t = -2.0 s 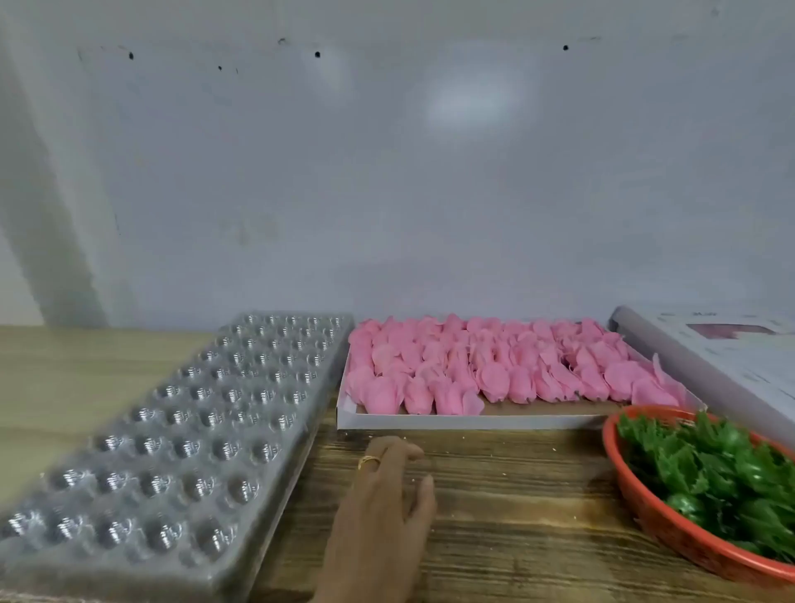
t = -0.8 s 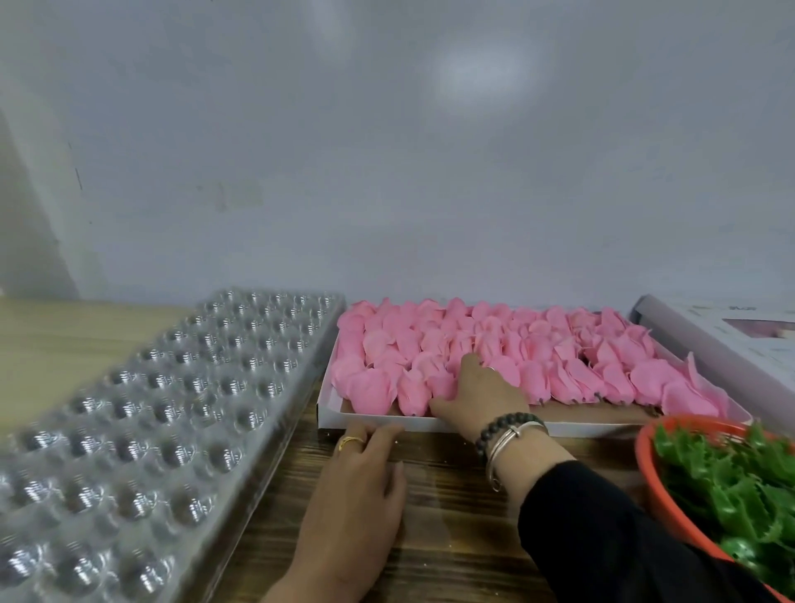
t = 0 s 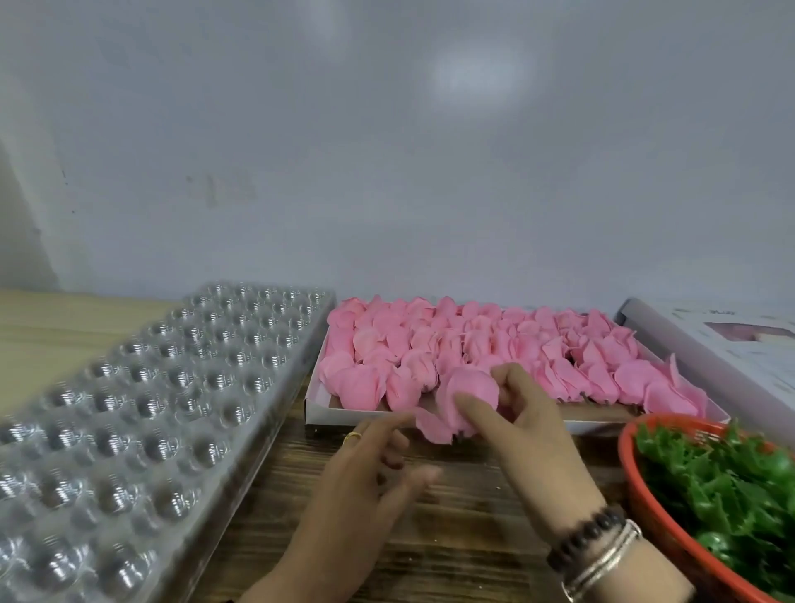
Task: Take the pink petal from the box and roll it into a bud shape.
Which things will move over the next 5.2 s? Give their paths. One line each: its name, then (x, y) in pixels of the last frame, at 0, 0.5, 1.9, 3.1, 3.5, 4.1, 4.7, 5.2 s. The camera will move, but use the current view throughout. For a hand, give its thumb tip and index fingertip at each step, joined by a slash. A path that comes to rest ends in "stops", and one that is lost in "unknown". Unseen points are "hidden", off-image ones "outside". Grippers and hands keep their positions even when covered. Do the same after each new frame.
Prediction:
pink rose bud: (465, 398) (508, 419) (453, 455) (415, 461) (401, 459) (444, 474) (451, 449) (459, 459)
left hand: (438, 474)/(430, 422) (562, 541)/(509, 498) (513, 505)/(498, 430) (452, 427)/(443, 391) (441, 417)/(426, 384) (489, 487)/(449, 361) (482, 473)/(470, 451) (470, 467)/(461, 453)
right hand: (450, 399)/(460, 388) (512, 431)/(516, 417) (465, 471)/(450, 453) (415, 475)/(430, 492) (410, 490)/(413, 494) (436, 485)/(433, 473) (470, 447)/(465, 442) (453, 486)/(448, 435)

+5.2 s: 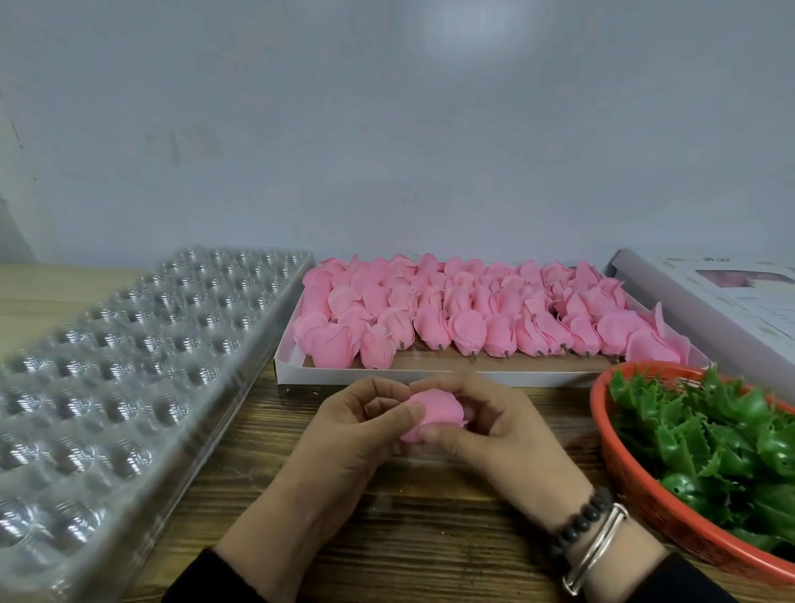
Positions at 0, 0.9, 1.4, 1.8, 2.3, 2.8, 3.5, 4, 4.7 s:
pink rose bud: (432, 413) (437, 404) (430, 409) (443, 395) (464, 374) (427, 394) (435, 407) (417, 440) (368, 393)
green plastic calyx: hidden hidden hidden (491, 395) (385, 399) (386, 402) (408, 410) (407, 415) (407, 422)
right hand: (414, 437)/(409, 386) (447, 393)/(443, 387) (445, 393)/(443, 386) unknown

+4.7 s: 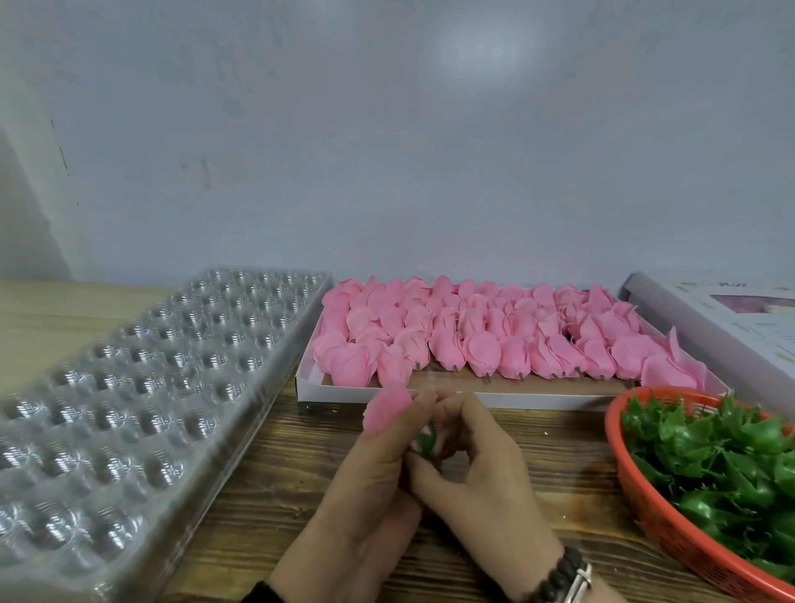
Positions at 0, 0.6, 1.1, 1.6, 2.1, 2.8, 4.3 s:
pink rose bud: (388, 412) (388, 411) (388, 409) (416, 426) (431, 445) (431, 451) (417, 447)
left hand: (456, 399)/(454, 402) (446, 396)/(458, 401) (457, 409)/(466, 408) (440, 432)/(445, 440) (456, 462)/(440, 379) (443, 432)/(433, 450) (438, 469)/(449, 468)
right hand: (397, 455)/(417, 437) (394, 444)/(415, 441) (400, 449)/(413, 448) (408, 445)/(418, 389) (409, 455)/(414, 447) (410, 459)/(414, 468) (404, 465)/(389, 424)

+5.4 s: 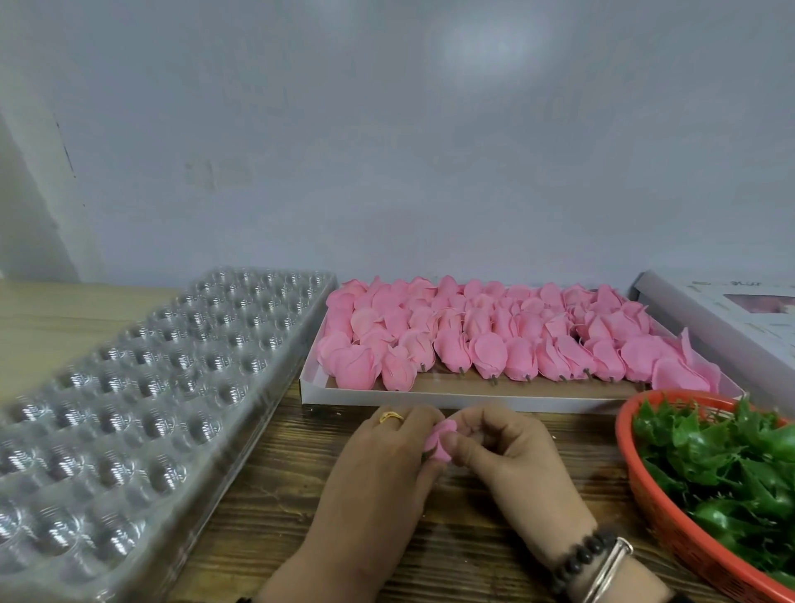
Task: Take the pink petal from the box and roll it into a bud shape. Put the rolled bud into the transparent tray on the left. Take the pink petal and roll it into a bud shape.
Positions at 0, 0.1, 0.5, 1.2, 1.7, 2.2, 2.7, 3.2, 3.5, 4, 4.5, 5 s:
pink rose bud: (441, 439) (438, 439) (448, 436) (399, 369) hidden hidden hidden hidden (315, 267) stops
pink rose bud: (399, 370) (399, 370) (399, 370) (399, 370) (399, 370) (399, 370) (399, 370) (399, 370) (399, 370) (399, 370) (397, 359) (403, 350)
left hand: (459, 440)/(462, 409) (451, 464)/(452, 405) (454, 490)/(449, 439) (410, 359)/(390, 363) unknown
right hand: (436, 441)/(436, 437) (431, 442)/(431, 436) (434, 434)/(437, 430) (441, 409)/(432, 396) unknown

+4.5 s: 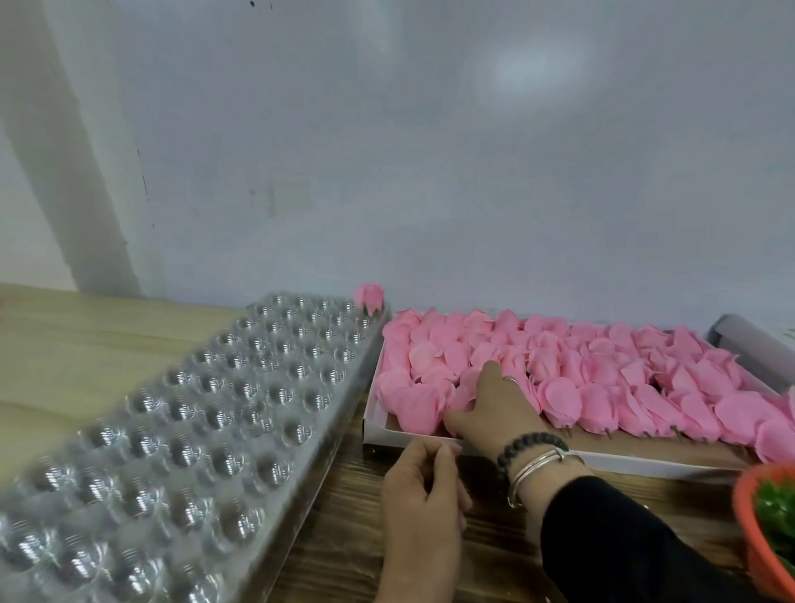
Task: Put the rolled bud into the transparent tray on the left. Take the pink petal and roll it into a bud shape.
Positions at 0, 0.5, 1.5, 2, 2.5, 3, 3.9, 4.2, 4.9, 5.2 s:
pink rose bud: (461, 400) (469, 393) (488, 493) (492, 500) (486, 493) (477, 486) (513, 505) (520, 505) (529, 488) (535, 511)
left hand: (445, 446)/(467, 465) (444, 447)/(468, 468) (518, 471)/(549, 478) (545, 514)/(556, 482) (532, 489)/(549, 472) (528, 481)/(525, 449) (547, 522)/(509, 396) (567, 550)/(509, 398) (549, 518)/(521, 484) (543, 525)/(539, 508)
right hand: (447, 410)/(469, 375) (457, 402)/(476, 381) (507, 504)/(480, 512) (498, 494)/(494, 520) (516, 484)/(525, 505) (468, 524)/(490, 508) (482, 533)/(484, 489) (501, 511)/(511, 503) (512, 537)/(523, 423) (525, 530)/(510, 475)

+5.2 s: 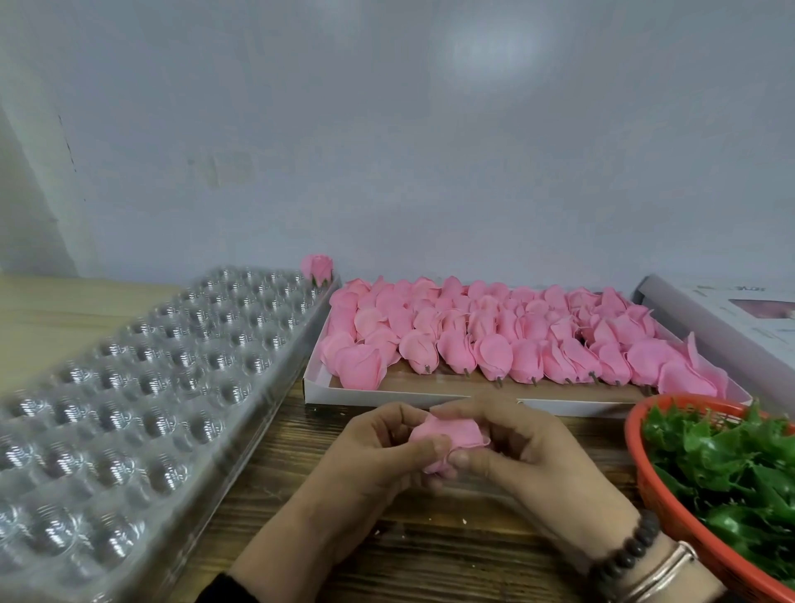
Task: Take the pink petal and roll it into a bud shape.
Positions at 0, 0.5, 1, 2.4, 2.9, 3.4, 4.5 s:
pink rose bud: (447, 440) (439, 430) hidden hidden hidden (454, 433) (446, 409)
green plastic calyx: hidden hidden hidden hidden hidden (454, 379) (411, 405)
left hand: (454, 453)/(453, 439) (423, 389)/(421, 396) unknown
right hand: (439, 458)/(428, 412) (441, 428)/(440, 418) unknown

